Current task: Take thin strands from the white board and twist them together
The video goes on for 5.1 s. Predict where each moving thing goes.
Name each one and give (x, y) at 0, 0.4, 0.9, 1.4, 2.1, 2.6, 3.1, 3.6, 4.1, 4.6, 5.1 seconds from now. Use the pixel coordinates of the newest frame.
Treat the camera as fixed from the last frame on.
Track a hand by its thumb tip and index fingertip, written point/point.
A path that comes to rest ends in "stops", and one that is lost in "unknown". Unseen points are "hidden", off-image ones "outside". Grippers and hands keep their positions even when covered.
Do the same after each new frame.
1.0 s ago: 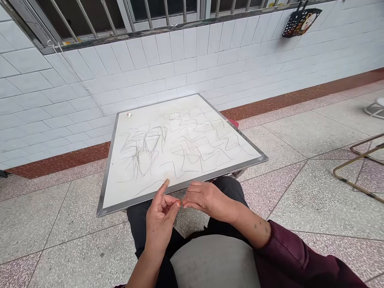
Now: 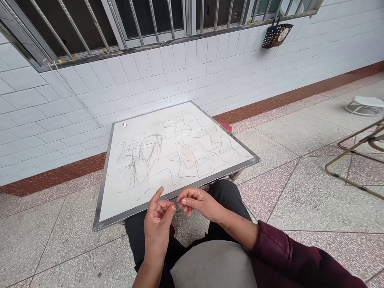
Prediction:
thin wire strand: (176, 203) (176, 205) (177, 206) (180, 207) (177, 206) (181, 208) (176, 209) (177, 208) (178, 209) (181, 213) (178, 214)
left hand: (174, 204)/(163, 188) (175, 202)/(165, 188) (178, 205)/(168, 188) (181, 209)/(174, 191) (180, 210)/(172, 190) (183, 220)/(169, 191) (190, 231)/(187, 204) (189, 234)/(193, 210) (192, 235)/(195, 211) (182, 213)/(173, 193) (184, 215)/(174, 193)
right hand: (180, 202)/(178, 203) (179, 203)/(178, 204) (179, 204)/(179, 204) (181, 199)/(181, 202) (186, 197)/(189, 186) (194, 180)/(185, 186) (173, 202)/(172, 202) (174, 204)/(170, 204) (176, 203)/(171, 206) (185, 212)/(181, 208) (179, 210)/(177, 212)

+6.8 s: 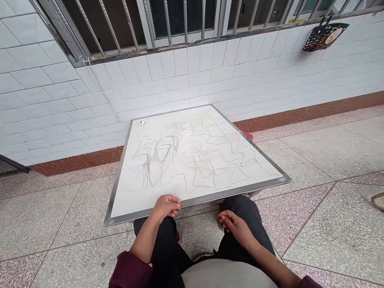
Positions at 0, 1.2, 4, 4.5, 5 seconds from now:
thin wire strand: (195, 208) (194, 198) hidden hidden hidden
left hand: (184, 205)/(181, 204) (200, 199)/(190, 184) unknown
right hand: (221, 216)/(219, 218) (196, 196)/(196, 197) unknown

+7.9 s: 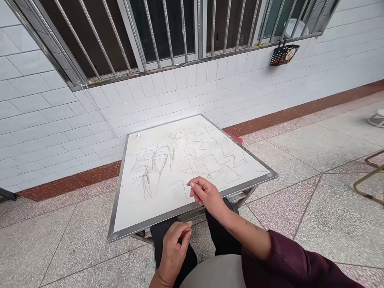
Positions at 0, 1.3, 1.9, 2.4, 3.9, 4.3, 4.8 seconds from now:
thin wire strand: (191, 205) (204, 212) (209, 180) (192, 201) (179, 210) (180, 211) (178, 216)
left hand: (189, 232)/(193, 227) (205, 229)/(212, 226) (187, 227)/(187, 218) (188, 201)/(185, 193) (176, 200)/(162, 190) (176, 200)/(160, 187) (175, 205)/(158, 192)
right hand: (191, 184)/(188, 187) (202, 190)/(202, 196) (215, 176)/(211, 179) (194, 203)/(194, 198) (184, 214)/(181, 219) (183, 216)/(182, 220) (183, 221)/(181, 226)

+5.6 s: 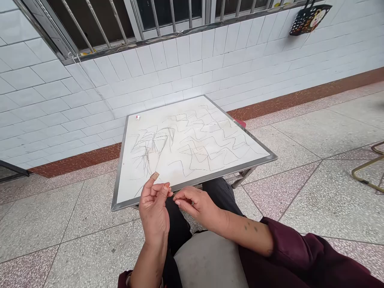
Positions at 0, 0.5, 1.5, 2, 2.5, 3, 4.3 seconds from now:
thin wire strand: (172, 194) (175, 195) (177, 198) (177, 198) (181, 200) (178, 195) (183, 199)
left hand: (168, 185)/(157, 174) (170, 190)/(160, 177) (173, 192)/(162, 180) (174, 193)/(165, 181) (178, 197)/(170, 184) (176, 196)/(167, 183) (179, 196)/(168, 182)
right hand: (177, 201)/(174, 203) (179, 201)/(177, 204) (179, 203)/(178, 206) (179, 204)/(177, 206) (186, 209)/(185, 214) unknown

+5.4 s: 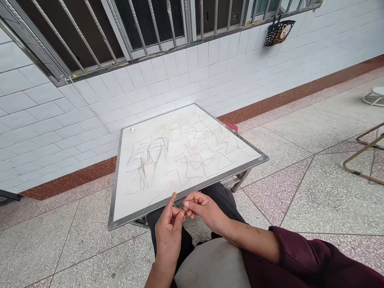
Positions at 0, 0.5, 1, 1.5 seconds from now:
left hand: (183, 209)/(174, 193) (181, 212)/(173, 195) (187, 214)/(188, 206) (186, 208)/(177, 194)
right hand: (184, 203)/(186, 206) (189, 198)/(190, 189) (182, 204)/(181, 203) (184, 206)/(181, 204)

